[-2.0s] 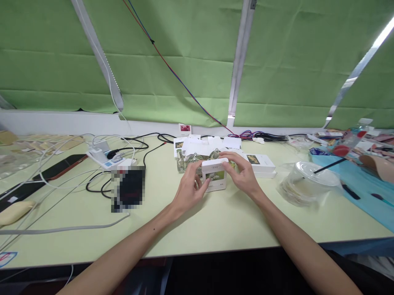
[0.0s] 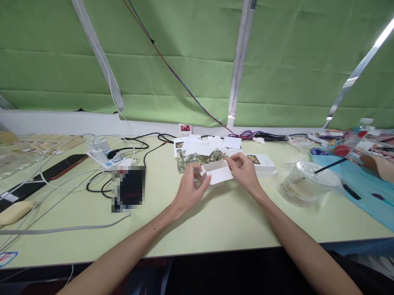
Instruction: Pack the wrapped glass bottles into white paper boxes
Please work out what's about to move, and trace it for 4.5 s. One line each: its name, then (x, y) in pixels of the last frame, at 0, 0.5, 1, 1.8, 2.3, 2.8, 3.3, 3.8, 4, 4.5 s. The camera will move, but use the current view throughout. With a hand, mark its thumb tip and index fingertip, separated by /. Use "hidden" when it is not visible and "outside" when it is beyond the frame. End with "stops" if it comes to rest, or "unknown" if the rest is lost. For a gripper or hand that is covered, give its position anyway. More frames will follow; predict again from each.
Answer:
white paper box with green flower picture: (216, 174) (216, 174) (216, 174) (216, 175) (215, 180) (214, 181) (214, 178) (219, 176) (217, 177) (216, 177)
left hand: (209, 176)/(201, 173) (209, 176)/(204, 176) (209, 176)/(205, 177) (203, 171)/(204, 170) (201, 169)/(205, 166) (200, 171)/(205, 160) (214, 184)/(205, 158) (221, 197)/(207, 157) (217, 190)/(206, 158) (213, 182)/(201, 159)
right hand: (226, 158)/(229, 162) (224, 159)/(229, 164) (225, 158)/(230, 164) (228, 155)/(228, 165) (228, 154)/(226, 168) (217, 166)/(215, 165) (221, 159)/(221, 171) (224, 156)/(219, 170) (224, 155)/(217, 169) (233, 150)/(215, 162)

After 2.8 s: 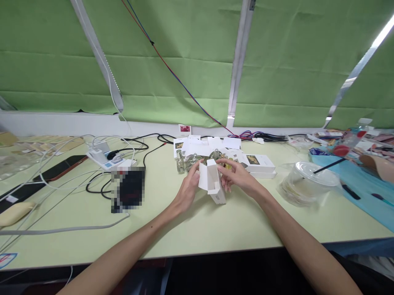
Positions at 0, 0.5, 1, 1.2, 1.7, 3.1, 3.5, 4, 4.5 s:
white paper box with green flower picture: (214, 182) (214, 179) (218, 176) (217, 177) (215, 177) (204, 169) stops
left hand: (199, 171)/(204, 161) (213, 185)/(204, 158) (220, 198)/(206, 158) (216, 191)/(206, 159) (212, 183)/(200, 159) (211, 194)/(210, 196) (219, 206)/(213, 214) (216, 204)/(209, 211) (213, 207)/(206, 212)
right hand: (216, 166)/(214, 165) (220, 159)/(220, 171) (223, 157)/(218, 170) (223, 156)/(216, 169) (232, 150)/(214, 163) (238, 149)/(229, 155) (220, 134)/(218, 140) (204, 156)/(197, 140) (204, 159)/(191, 142)

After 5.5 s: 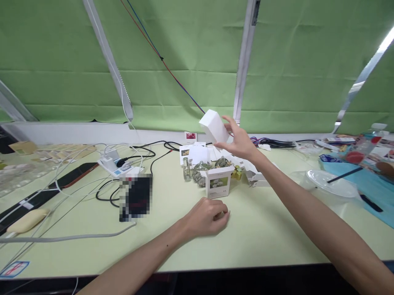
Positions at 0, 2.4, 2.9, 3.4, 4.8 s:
plain white cardboard box insert: (214, 128) hidden (226, 186) (222, 190) (220, 187)
left hand: (225, 214)/(218, 224) (224, 201)/(230, 190) (216, 190)/(218, 188) (211, 191)/(218, 183) (222, 200)/(222, 183)

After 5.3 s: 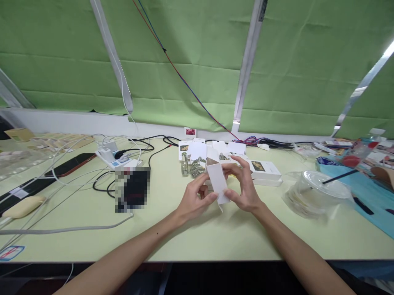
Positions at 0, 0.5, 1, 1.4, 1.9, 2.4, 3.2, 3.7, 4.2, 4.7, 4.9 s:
plain white cardboard box insert: (217, 181) (217, 180) (216, 180) (215, 175) (221, 178) (227, 180) stops
left hand: (219, 193)/(220, 176) (218, 192)/(219, 176) (221, 196)/(218, 176) (221, 197)/(217, 176) (223, 199)/(218, 176) (226, 205)/(219, 176) stops

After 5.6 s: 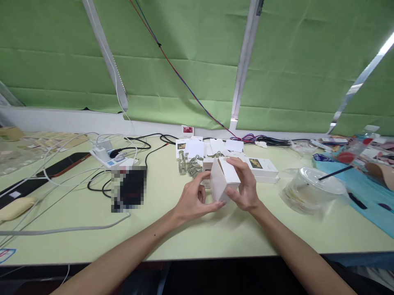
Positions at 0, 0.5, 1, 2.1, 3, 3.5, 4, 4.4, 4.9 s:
right hand: (225, 191)/(226, 162) (225, 191)/(227, 162) (222, 193)/(225, 163) (221, 194)/(224, 162) (220, 195)/(223, 162) (221, 195)/(225, 161) (217, 195)/(228, 157) (214, 191)/(228, 157) (215, 191)/(227, 160)

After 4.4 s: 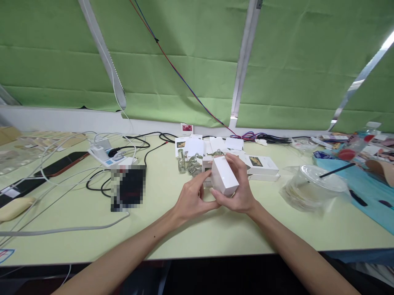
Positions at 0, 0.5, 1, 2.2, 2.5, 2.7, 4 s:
plain white cardboard box insert: (225, 176) (225, 177) (225, 177) (228, 174) (213, 184) (209, 189) (214, 187)
left hand: (217, 197)/(215, 172) (217, 199)/(216, 173) (219, 198)/(218, 175) (206, 184)/(209, 170) (204, 177)/(204, 170) (205, 176)/(202, 172) (199, 173)/(195, 177)
right hand: (213, 190)/(227, 155) (214, 190)/(226, 158) (215, 191)/(227, 159) (216, 185)/(231, 154) (211, 198)/(211, 165) (209, 202)/(202, 171) (221, 180)/(223, 160)

